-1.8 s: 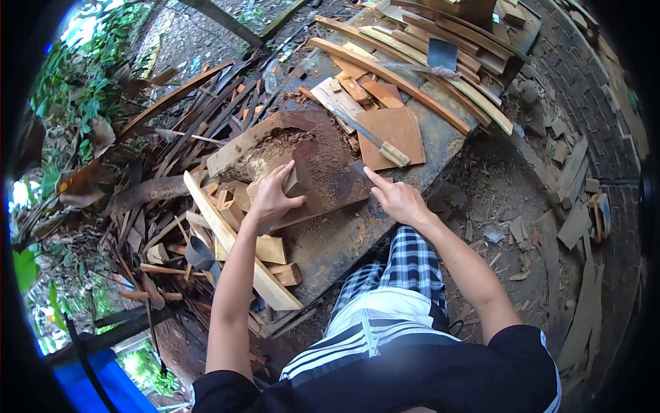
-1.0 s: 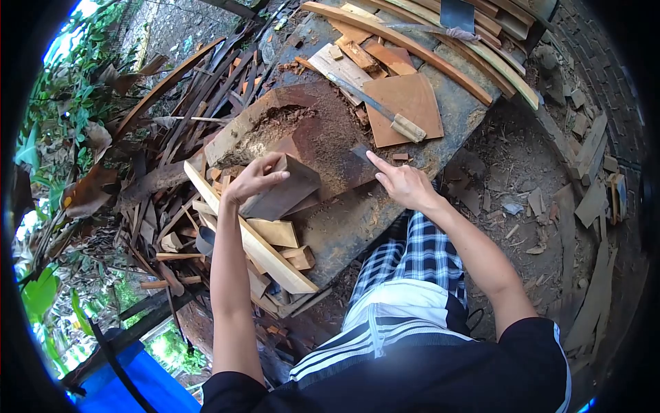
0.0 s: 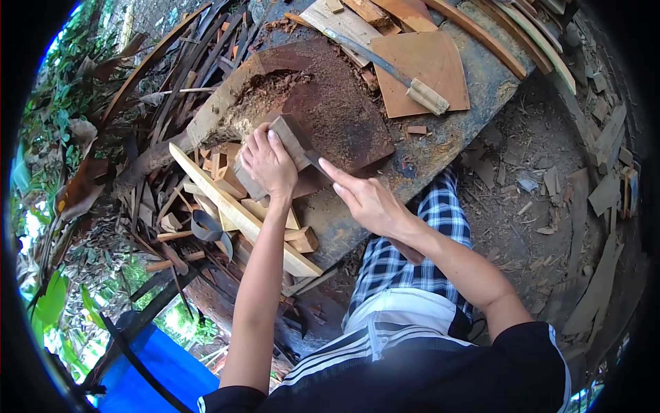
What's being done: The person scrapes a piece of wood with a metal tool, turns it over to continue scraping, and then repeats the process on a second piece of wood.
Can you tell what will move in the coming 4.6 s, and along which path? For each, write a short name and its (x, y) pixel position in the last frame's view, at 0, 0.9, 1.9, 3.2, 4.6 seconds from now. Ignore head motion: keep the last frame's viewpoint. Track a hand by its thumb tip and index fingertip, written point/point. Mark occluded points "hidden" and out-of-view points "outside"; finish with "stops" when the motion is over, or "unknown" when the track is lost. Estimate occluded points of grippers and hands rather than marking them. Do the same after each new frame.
long flat scraping tool with brown handle: (364, 205) (361, 197) (355, 191) (346, 174) (355, 191)
right hand: (340, 188)/(326, 161) (332, 174)/(318, 148) (328, 165)/(314, 138) (319, 151)/(309, 137) (328, 165)/(315, 141)

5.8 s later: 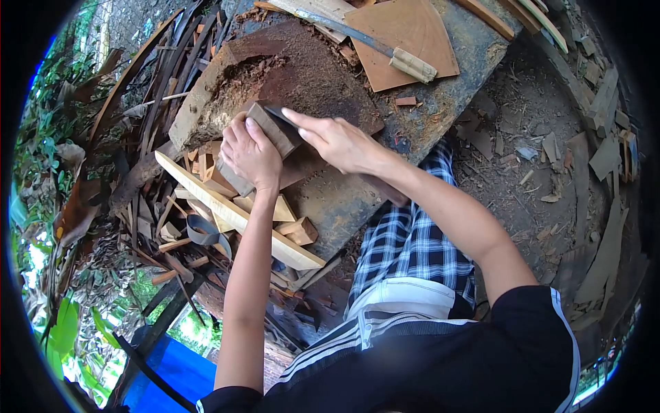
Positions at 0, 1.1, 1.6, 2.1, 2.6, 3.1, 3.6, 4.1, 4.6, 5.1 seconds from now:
long flat scraping tool with brown handle: (336, 154) (336, 158) (334, 155) (355, 184) (345, 164) (363, 188) (351, 178) (361, 195) (345, 169) (351, 175)
right hand: (303, 130)/(287, 109) (298, 135)/(282, 111) (302, 133)/(289, 114) (324, 165)/(308, 139) (311, 142)/(296, 120) (331, 169)/(314, 144) (323, 160)/(307, 134) (333, 175)/(315, 148) (313, 149)/(297, 127) (315, 151)/(298, 126)

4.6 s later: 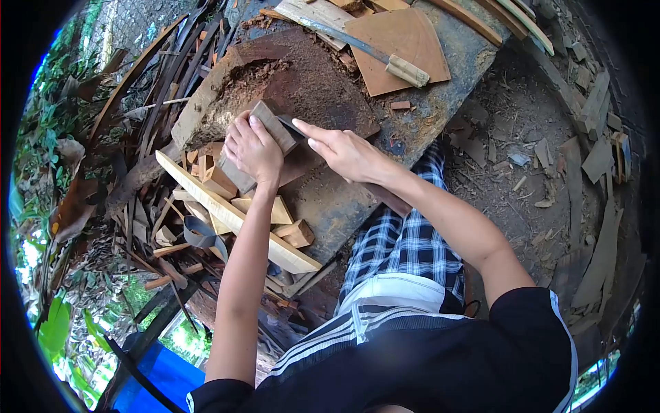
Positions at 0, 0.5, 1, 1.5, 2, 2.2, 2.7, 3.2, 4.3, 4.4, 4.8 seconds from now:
gray-brown rectangular wood block: (258, 146) (257, 145) (258, 145) (257, 145) (251, 146) (249, 148) (245, 146) stops
long flat scraping tool with brown handle: (343, 164) (349, 169) (348, 160) (342, 161) (334, 154) (337, 163) (312, 139) (315, 143) (295, 120) (286, 116) (299, 124)
left hand: (254, 118)/(249, 114) (254, 117)/(249, 113) (254, 119)/(250, 114) (254, 119)/(249, 114) (245, 123)/(246, 114) (246, 123)/(246, 114) (238, 123)/(233, 116) (232, 124)/(228, 119) stops
right hand: (314, 144)/(299, 125) (316, 145)/(300, 123) (315, 144)/(299, 125) (307, 138)/(292, 118) (319, 146)/(287, 118) (322, 154)/(288, 126) (295, 134)/(263, 110) (289, 137)/(264, 115) (266, 121)/(246, 104) (258, 119)/(239, 103) (267, 120)/(253, 105)

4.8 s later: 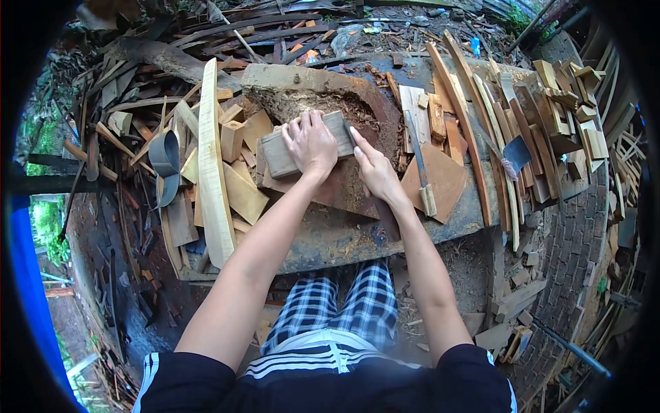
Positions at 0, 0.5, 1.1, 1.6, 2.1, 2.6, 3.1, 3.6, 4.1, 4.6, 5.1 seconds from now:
long flat scraping tool with brown handle: (371, 178) (380, 203) (374, 197) (369, 179) (376, 196) (374, 201) (372, 190) (374, 190) (380, 216) (369, 188) (368, 216)
left hand: (320, 122)/(319, 115) (320, 122)/(320, 115) (321, 122)/(317, 115) (320, 122)/(319, 115) (321, 123)/(320, 117) (319, 120)/(319, 114) (319, 120)/(317, 113) (319, 120)/(318, 116) (331, 133)/(331, 129) stops
right hand: (359, 155)/(355, 134) (366, 177)/(361, 153) (357, 177)/(356, 151) (358, 167)/(351, 137) (363, 179)/(355, 148) (366, 185)/(355, 151) (362, 174)/(354, 144) (357, 172)/(353, 146) (366, 184)/(365, 158) (358, 156)/(360, 133) (357, 182)/(361, 156)

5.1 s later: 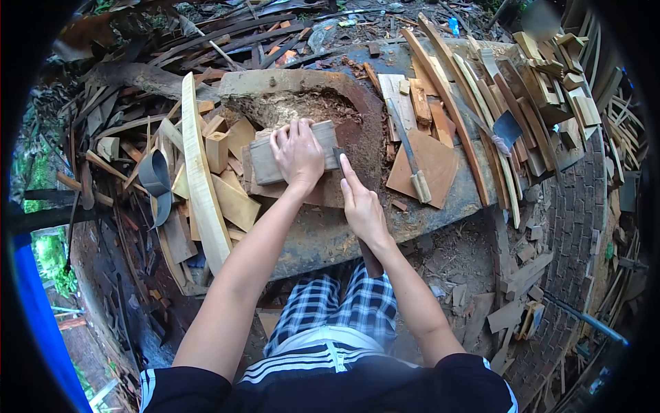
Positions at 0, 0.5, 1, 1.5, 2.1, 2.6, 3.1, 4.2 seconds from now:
long flat scraping tool with brown handle: (358, 211) (353, 172) (358, 187) (351, 162) (364, 200) (361, 200) (369, 209) (357, 181)
right hand: (343, 178)/(344, 151) (337, 140)/(335, 118) (341, 167)/(337, 141) (333, 136)/(331, 114) (347, 168)/(340, 149) (347, 168)/(342, 145) (353, 177)/(347, 154) (340, 147)/(335, 129)

